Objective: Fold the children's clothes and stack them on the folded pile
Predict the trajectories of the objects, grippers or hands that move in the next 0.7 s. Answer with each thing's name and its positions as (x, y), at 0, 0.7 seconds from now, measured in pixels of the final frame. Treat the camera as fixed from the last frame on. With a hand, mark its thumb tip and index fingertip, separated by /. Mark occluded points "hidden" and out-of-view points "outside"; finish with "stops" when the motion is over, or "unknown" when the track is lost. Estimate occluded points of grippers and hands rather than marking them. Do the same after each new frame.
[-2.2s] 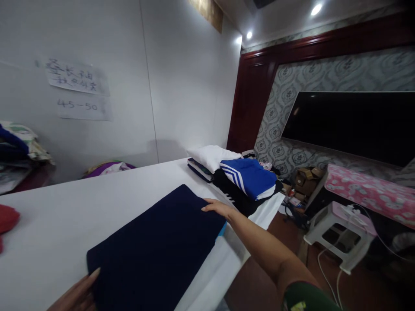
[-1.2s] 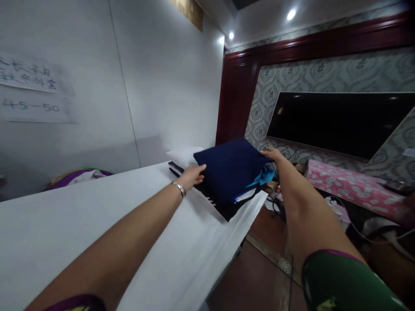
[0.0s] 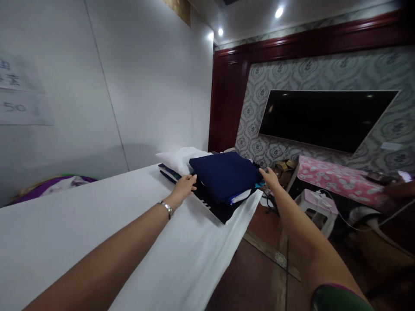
left hand: (198, 176)/(196, 179) (209, 178)/(204, 182)
right hand: (258, 168)/(261, 166) (245, 166)/(247, 163)

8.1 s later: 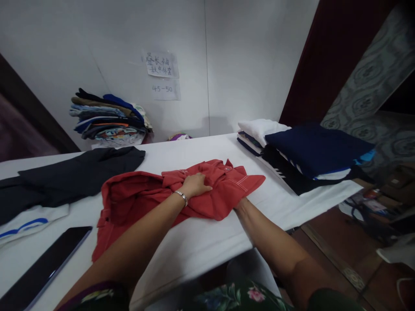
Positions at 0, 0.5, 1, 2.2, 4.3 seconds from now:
red button-up jacket: (178, 194) (185, 188) (186, 191) (187, 200) (195, 159)
left hand: (211, 187)/(207, 180) (160, 128)/(160, 127) (177, 178)/(170, 166) (225, 231)/(226, 223) (74, 59)/(54, 56)

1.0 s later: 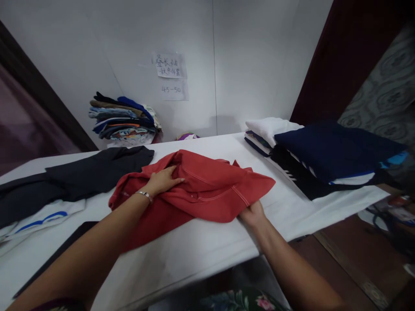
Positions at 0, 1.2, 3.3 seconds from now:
red button-up jacket: (191, 192) (191, 202) (200, 160)
left hand: (183, 178)/(176, 166) (229, 236)/(230, 227) (85, 63)/(69, 62)
right hand: (248, 188)/(244, 189) (253, 201)/(251, 197) (286, 41)/(278, 51)

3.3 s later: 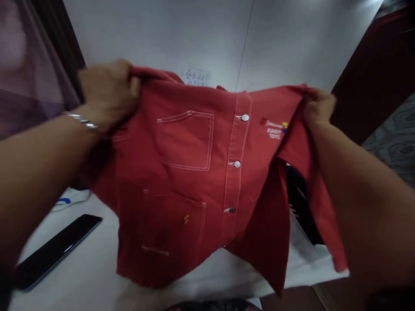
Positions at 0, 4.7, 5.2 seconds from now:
red button-up jacket: (211, 177) (203, 211) (204, 211)
right hand: (311, 89)/(301, 94) (298, 228)/(296, 227) (288, 191)/(291, 180)

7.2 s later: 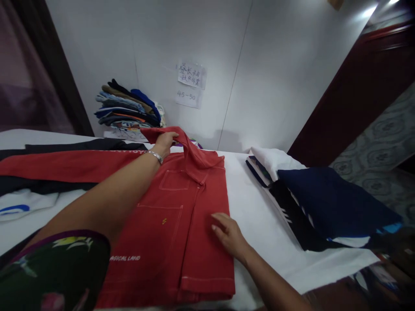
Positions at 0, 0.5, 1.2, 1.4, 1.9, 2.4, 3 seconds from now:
left hand: (181, 133)/(177, 133) (194, 216)/(202, 212) (190, 241)/(207, 231) (187, 243)/(206, 231) (192, 242)/(203, 231) (197, 255)/(208, 236) (199, 250)/(208, 233)
right hand: (212, 229)/(208, 217) (233, 187)/(228, 190) (224, 190)/(228, 181) (217, 193)/(220, 182) (204, 208)/(207, 198) (211, 178)/(216, 171) (206, 171)/(212, 167)

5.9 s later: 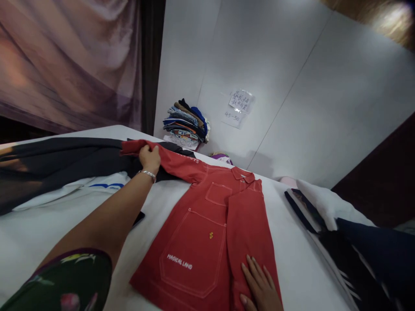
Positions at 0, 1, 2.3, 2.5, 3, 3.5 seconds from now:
red button-up jacket: (219, 232) (223, 246) (241, 254) (238, 248) (238, 249) (236, 251)
left hand: (161, 145)/(161, 146) (176, 225)/(176, 216) (222, 211)/(229, 220) (224, 218)/(226, 221) (215, 239)/(216, 238) (217, 243)/(212, 249)
right hand: (240, 300)/(239, 266) (260, 181)/(260, 180) (258, 217)/(248, 208) (232, 266)/(224, 255) (224, 276)/(217, 263) (227, 190)/(230, 179)

